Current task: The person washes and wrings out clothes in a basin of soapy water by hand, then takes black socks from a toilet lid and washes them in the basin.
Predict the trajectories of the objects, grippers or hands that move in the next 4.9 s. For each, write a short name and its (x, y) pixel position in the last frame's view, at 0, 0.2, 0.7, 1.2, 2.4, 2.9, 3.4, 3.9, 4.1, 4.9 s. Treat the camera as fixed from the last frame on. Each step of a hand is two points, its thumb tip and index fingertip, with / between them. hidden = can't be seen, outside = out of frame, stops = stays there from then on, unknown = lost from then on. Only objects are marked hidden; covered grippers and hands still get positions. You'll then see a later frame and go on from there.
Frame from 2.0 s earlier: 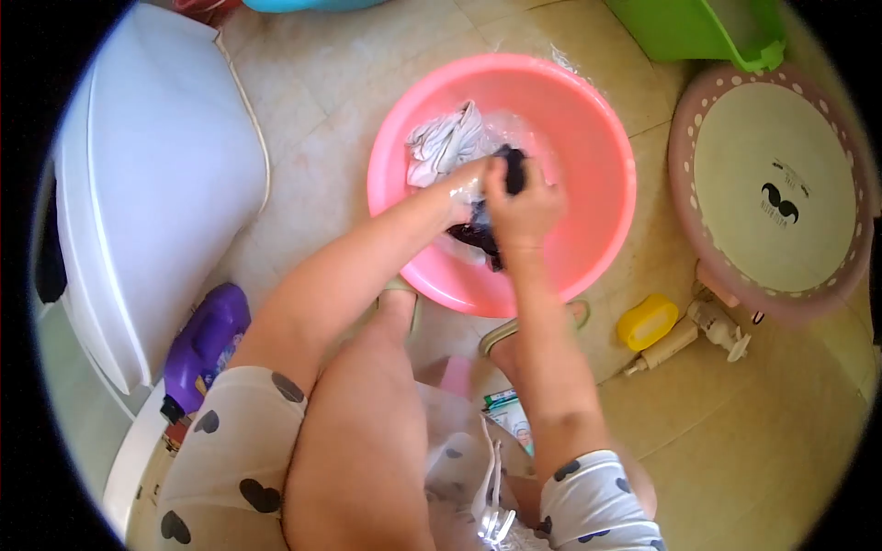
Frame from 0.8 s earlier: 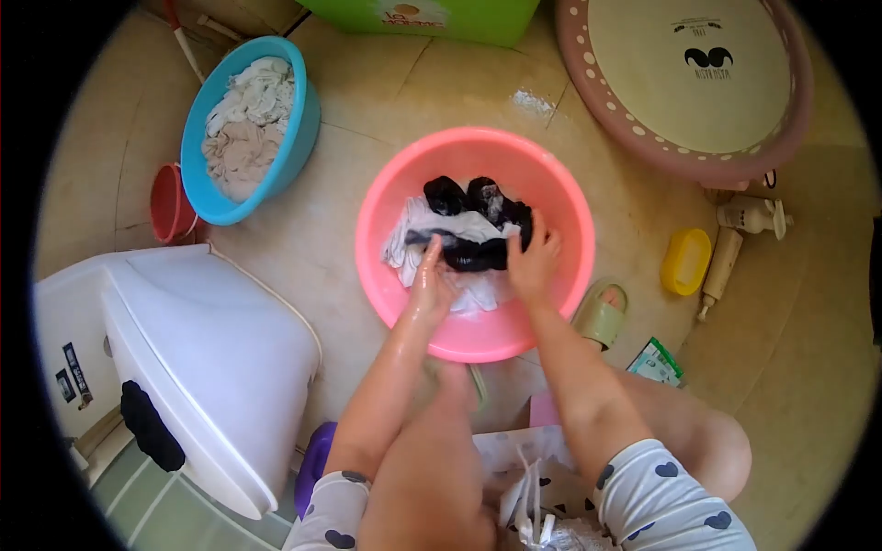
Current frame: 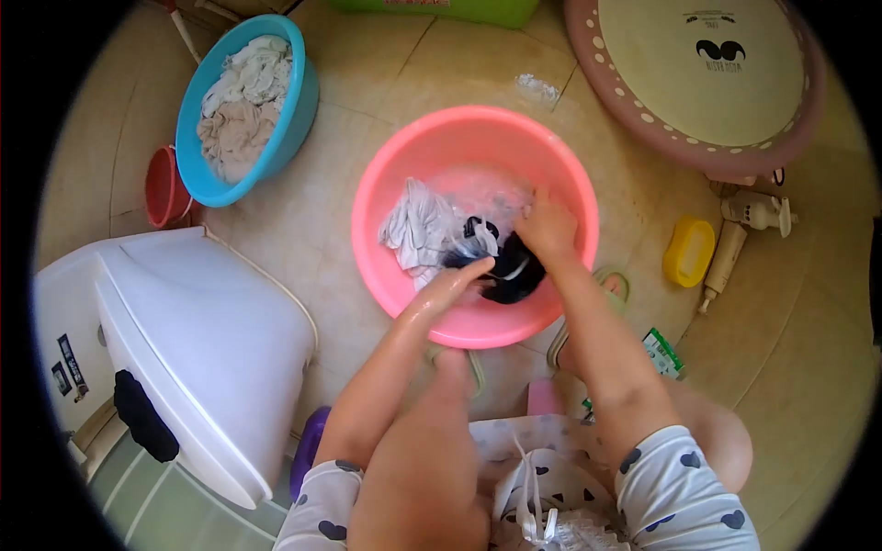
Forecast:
pink plastic basin: (475, 226) (475, 226) (475, 226) (475, 226) (475, 226) (475, 226) (475, 226) (480, 231) (479, 235) (442, 228)
wet black socks: (513, 269) (534, 239) (516, 264) (516, 264) (516, 264) (488, 187) (457, 231) stops
bunch of wet white laundry: (419, 230) (424, 233) (457, 215) (439, 224) (453, 215) (447, 220) (423, 286) stops
left hand: (484, 263)/(486, 265) (424, 264)/(403, 255) (413, 231)/(413, 234) (415, 210)/(438, 209) (446, 179)/(443, 184) (459, 227)/(441, 218) (412, 243)/(379, 212) (372, 278)/(352, 251) (346, 296)/(330, 265) (343, 290)/(329, 272)
right hand: (524, 216)/(532, 194) (467, 211)/(485, 179) (496, 203)/(512, 175) (402, 248)/(406, 243) (460, 183)/(474, 188) (474, 215)/(489, 193) (529, 219)/(531, 175) (593, 228)/(595, 204) (623, 259)/(625, 228) (542, 207)/(547, 202)

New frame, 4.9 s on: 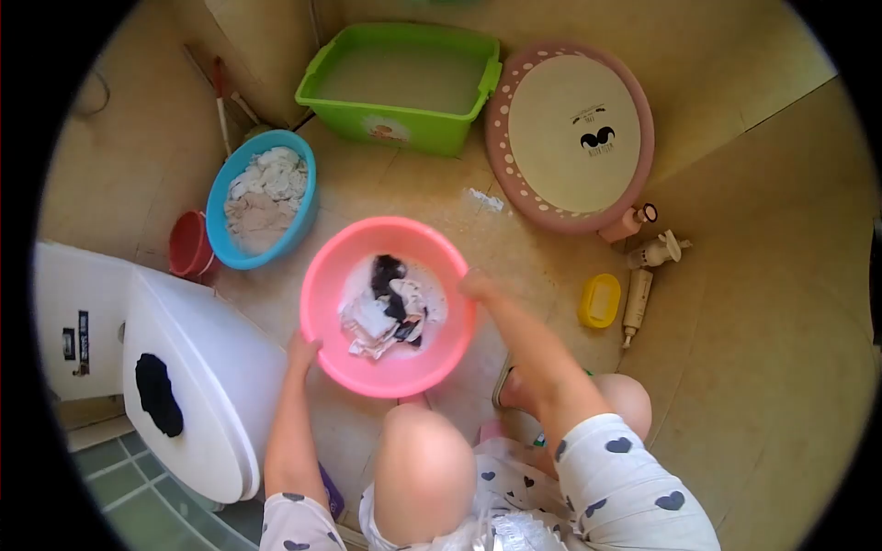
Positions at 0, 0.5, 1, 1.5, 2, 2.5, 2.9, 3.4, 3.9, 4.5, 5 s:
pink plastic basin: (389, 307) (361, 325) (364, 321) (366, 322) (370, 320) (373, 324) (366, 328) (361, 319) (459, 195) (487, 190) (443, 235)
white basin with mauve dotted rim: (571, 138) (571, 138) (583, 162) (571, 169) (474, 198) (482, 200) stops
left hand: (318, 342)/(310, 330) (317, 376)/(312, 373) (342, 388)/(343, 390) (340, 385)/(339, 383) (349, 386)/(347, 386) (349, 391)/(339, 384) (340, 388)/(319, 372) (338, 395)/(314, 379) (407, 260)/(384, 245) (428, 222)/(399, 188) (369, 278)/(339, 236)
right hand: (452, 287)/(458, 285) (554, 165)/(577, 144) (637, 144)/(643, 142) (587, 211)/(592, 206) (473, 283)/(468, 279) (489, 306)/(488, 296) (437, 327)/(433, 320) (441, 312)/(434, 301) (548, 210)/(546, 202) (571, 191)/(561, 199) (552, 233)/(529, 236)

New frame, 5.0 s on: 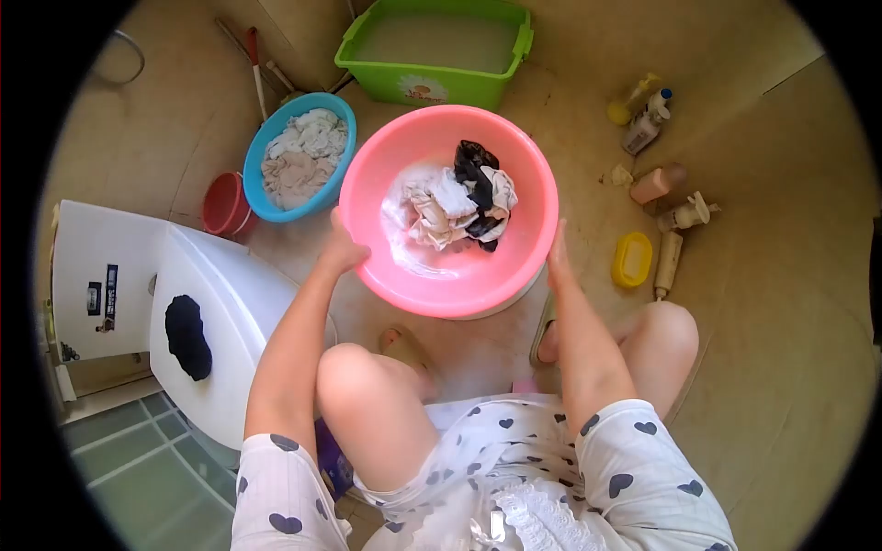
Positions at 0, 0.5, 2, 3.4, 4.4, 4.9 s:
pink plastic basin: (448, 211) (457, 275) stops
bunch of wet white laundry: (441, 208) (441, 208) (441, 208) (440, 286) (451, 291) (451, 291)
left hand: (369, 247)/(346, 205) (354, 305)/(360, 260) (344, 497)/(337, 495) (404, 273)/(420, 264) (398, 253)/(423, 251) (424, 267)/(447, 266)
right hand: (561, 221)/(541, 220) (569, 306)/(541, 293) (620, 457)/(627, 455) (461, 274)/(457, 265) (414, 272)/(414, 281) (424, 266)/(431, 262)

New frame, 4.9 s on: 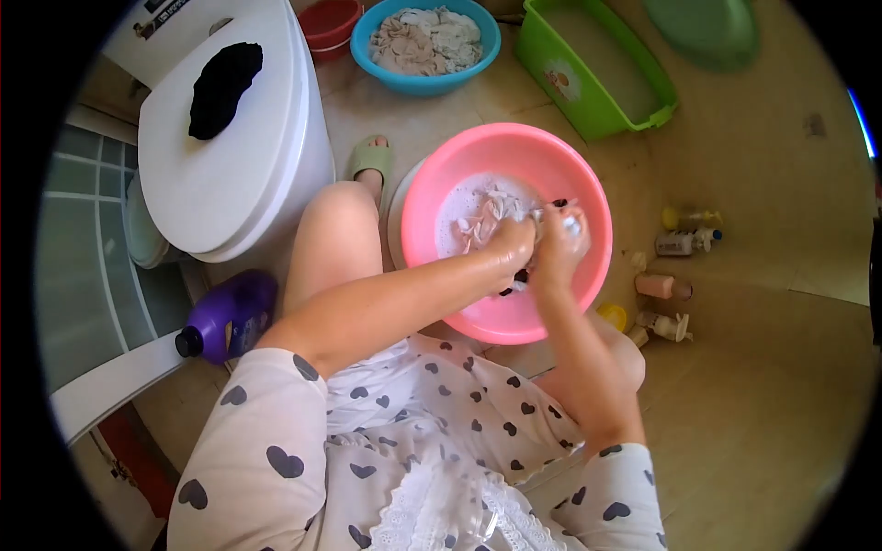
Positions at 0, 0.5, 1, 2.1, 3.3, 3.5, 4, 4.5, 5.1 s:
wet white sock: (551, 220) (561, 211) (567, 208) (527, 209) (534, 220) (536, 212) (535, 222) (546, 211) (549, 225)
left hand: (535, 213)/(548, 227) (552, 189)/(555, 181) (560, 210)/(564, 174) (537, 208)/(549, 210) (548, 201)/(553, 211) (546, 200)/(553, 207) (534, 196)/(544, 208) (555, 202)/(565, 210) (554, 197)/(564, 208)
right hand: (551, 213)/(558, 215) (594, 221)/(592, 188) (582, 202)/(583, 182) (558, 206)/(555, 201) (543, 189)/(549, 198) (552, 208)/(550, 208) (571, 191)/(571, 190) (550, 204)/(559, 198) (585, 181)/(579, 186)

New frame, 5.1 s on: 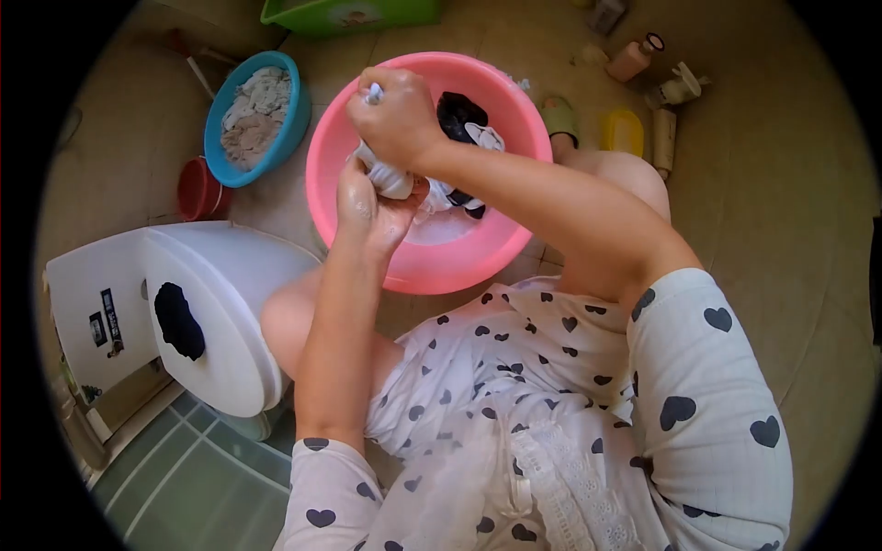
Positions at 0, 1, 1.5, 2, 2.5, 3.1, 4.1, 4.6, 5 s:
wet white sock: (383, 165) (361, 158) (353, 137) (327, 124) (362, 128) (366, 163) (349, 160) (355, 158) (342, 149)
left hand: (363, 141)/(389, 131) (349, 140)/(388, 133) (317, 135)/(357, 121) (309, 139)/(318, 113) (356, 154)/(355, 128) (368, 137)/(396, 127) (331, 140)/(350, 134) (328, 143)/(366, 128) (325, 143)/(359, 118)
right hand: (348, 110)/(355, 116) (348, 141)/(352, 136) (379, 151)/(368, 128) (362, 58)/(360, 90) (331, 110)/(345, 110) (358, 146)/(370, 146) (353, 154)/(347, 137) (347, 186)/(329, 153) (354, 148)/(352, 114)

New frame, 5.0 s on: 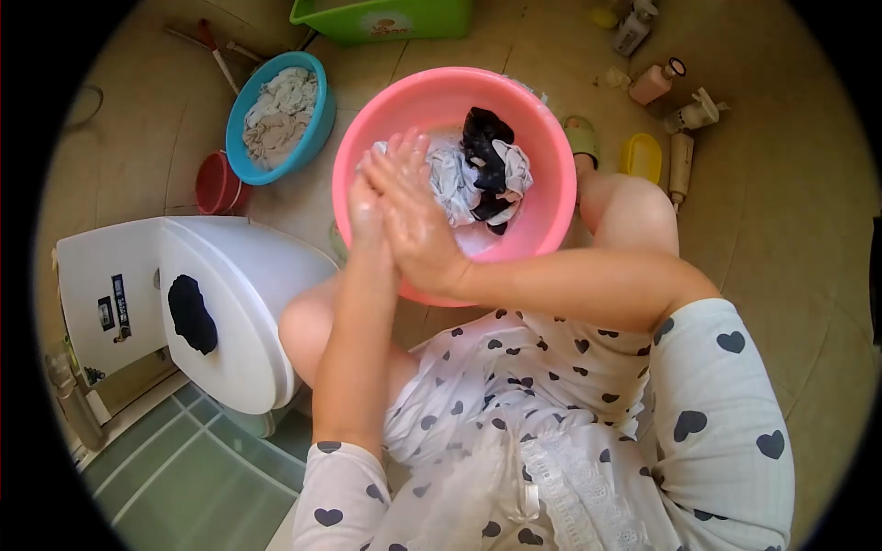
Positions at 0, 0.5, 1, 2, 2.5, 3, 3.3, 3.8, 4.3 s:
wet white sock: (380, 160) (393, 166) (387, 176) (344, 176) (338, 175) (337, 171) (336, 178) (362, 180) (396, 186)
left hand: (364, 152)/(398, 130) (401, 162)/(426, 146) (374, 166)/(415, 146) (329, 151)/(341, 165) (322, 149)/(332, 162) (320, 150)/(333, 159) (316, 149)/(330, 156) (367, 147)/(374, 161) (405, 159)/(415, 158)
right hand: (394, 160)/(392, 126) (417, 129)/(415, 101) (376, 210)/(399, 155) (460, 156)/(454, 160) (453, 161)/(450, 165) (460, 158)/(462, 158) (458, 149)/(463, 141) (449, 44)/(458, 46) outside

